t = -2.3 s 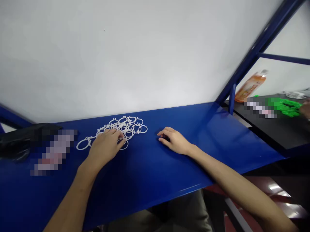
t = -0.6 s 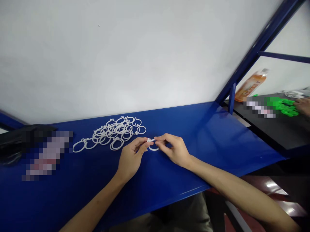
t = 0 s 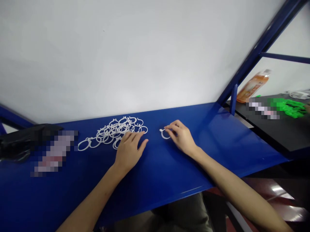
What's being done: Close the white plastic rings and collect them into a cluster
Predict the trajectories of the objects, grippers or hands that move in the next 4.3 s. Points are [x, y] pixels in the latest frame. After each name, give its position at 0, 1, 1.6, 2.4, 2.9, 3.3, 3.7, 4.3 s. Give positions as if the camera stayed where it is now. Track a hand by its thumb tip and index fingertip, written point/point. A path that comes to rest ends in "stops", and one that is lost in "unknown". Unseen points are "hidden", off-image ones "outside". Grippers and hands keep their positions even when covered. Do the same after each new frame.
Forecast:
white plastic ring: [166, 134] [181, 126] stops
white plastic ring: [143, 130] [148, 137] [156, 140] [153, 145] [182, 124] stops
white plastic ring: hidden [142, 131] [142, 131] [142, 131] [143, 134] [155, 142] [152, 144] [153, 146]
left hand: [146, 140]/[145, 132] [148, 142]/[147, 145] [150, 142]/[150, 140] [148, 144]/[152, 142] [143, 140]/[143, 137] [149, 141]/[152, 143] [150, 140]/[151, 140] [148, 142]/[153, 141]
right hand: [168, 129]/[164, 129] [156, 142]/[154, 139] [162, 141]/[159, 135] [156, 149]/[152, 148] [183, 121]/[182, 117] [159, 145]/[155, 134] [157, 144]/[156, 141] [156, 148]/[153, 149]

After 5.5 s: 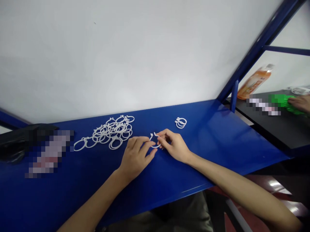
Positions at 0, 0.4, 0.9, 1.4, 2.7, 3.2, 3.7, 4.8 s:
white plastic ring: [155, 141] [153, 145] [154, 144] [177, 121] [175, 120] [175, 120] [175, 120] hidden
white plastic ring: [115, 143] [115, 143] [115, 143] [115, 143] [153, 146] [155, 142] [151, 147] [176, 122]
white plastic ring: hidden hidden hidden hidden [144, 144] [136, 140] stops
left hand: [153, 146]/[153, 144] [150, 141]/[150, 143] [150, 143]/[151, 144] [121, 144]/[117, 147] [147, 144]/[149, 143] [138, 137]/[138, 130] [148, 143]/[148, 148] [143, 144]/[138, 140]
right hand: [158, 138]/[157, 137] [156, 144]/[158, 145] [157, 143]/[155, 144] [182, 117]/[181, 114] [157, 142]/[154, 141] [158, 138]/[156, 137] [155, 145]/[156, 147] [178, 119]/[175, 115]

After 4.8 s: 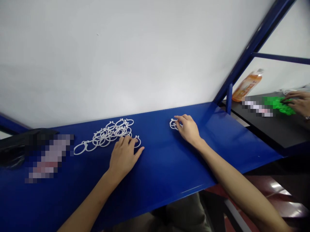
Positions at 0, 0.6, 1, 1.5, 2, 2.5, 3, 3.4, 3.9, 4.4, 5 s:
white plastic ring: [136, 142] [146, 145] [151, 144] [152, 149] [154, 153] [175, 123] [163, 124] stops
white plastic ring: hidden hidden hidden hidden hidden hidden [147, 140] [150, 143] [151, 153] [171, 122] [171, 122]
left hand: [142, 146]/[138, 142] [150, 149]/[148, 154] [151, 149]/[149, 148] [148, 145]/[149, 147] [149, 147]/[149, 151] [121, 136]/[119, 137] [146, 147]/[148, 148] [145, 143]/[143, 140] [146, 148]/[147, 153] [125, 137]/[124, 132] [136, 140]/[137, 139]
right hand: [177, 121]/[174, 118] [150, 148]/[153, 149] [154, 143]/[156, 143] [155, 146]/[155, 147] [154, 149]/[152, 149] [180, 119]/[178, 115] [153, 144]/[151, 140] [156, 144]/[153, 139] [155, 151]/[153, 153] [174, 122]/[171, 120] [168, 126]/[166, 124]

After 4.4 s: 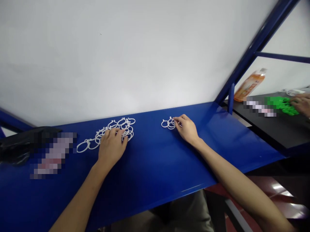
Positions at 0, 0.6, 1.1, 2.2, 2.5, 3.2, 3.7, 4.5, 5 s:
white plastic ring: hidden [136, 132] [153, 140] [152, 144] [151, 147] [173, 117] stops
white plastic ring: [131, 121] [131, 121] [131, 121] [131, 121] [131, 121] [131, 121] [136, 121] [154, 143] [158, 139]
left hand: [127, 135]/[126, 131] [138, 139]/[139, 138] [151, 149]/[154, 148] [149, 141]/[146, 139] [148, 144]/[146, 143] [130, 127]/[129, 123] [138, 124]/[137, 124] [151, 141]/[152, 142] [149, 140]/[149, 139]
right hand: [175, 121]/[172, 119] [169, 126]/[168, 123] [157, 141]/[155, 135] [154, 145]/[155, 139] [155, 147]/[155, 148] [176, 115]/[174, 113] [177, 114]/[176, 115] [158, 141]/[157, 142] [162, 136]/[157, 135]

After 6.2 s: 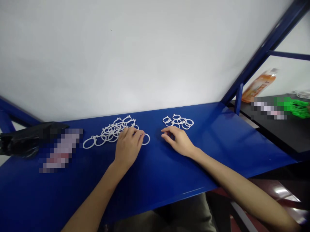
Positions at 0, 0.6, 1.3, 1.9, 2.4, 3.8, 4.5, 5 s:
white plastic ring: [144, 139] [158, 140] [168, 126] hidden hidden hidden hidden hidden
white plastic ring: hidden hidden hidden [136, 132] [156, 137] [163, 138] [157, 141] [161, 145]
left hand: [143, 134]/[143, 134] [153, 137]/[153, 139] [146, 135]/[146, 130] [137, 133]/[137, 135] [155, 144]/[157, 144] [152, 140]/[156, 130] [155, 138]/[152, 135] [156, 143]/[156, 143]
right hand: [163, 136]/[162, 133] [161, 139]/[159, 135] [170, 123]/[167, 122] [176, 115]/[175, 116] [158, 138]/[157, 137] [162, 136]/[160, 138] [161, 140]/[157, 136] [163, 140]/[157, 142]

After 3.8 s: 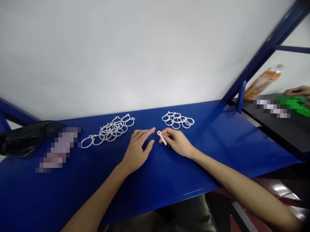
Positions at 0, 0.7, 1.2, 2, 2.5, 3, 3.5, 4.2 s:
white plastic ring: [162, 138] [156, 141] [161, 145] [177, 115] hidden hidden hidden hidden
white plastic ring: hidden hidden [143, 134] [143, 135] [147, 135] [158, 138] [156, 143] [186, 121]
left hand: [151, 140]/[155, 129] [155, 138]/[151, 134] [156, 143]/[155, 143] [145, 139]/[145, 136] [148, 139]/[146, 128] [153, 143]/[154, 129] [152, 139]/[151, 145] [139, 131]/[135, 122]
right hand: [161, 136]/[160, 138] [160, 140]/[156, 136] [162, 140]/[157, 142] [176, 114]/[174, 113] [165, 128]/[164, 128] [162, 137]/[158, 133] [160, 143]/[160, 146] [182, 118]/[181, 117]

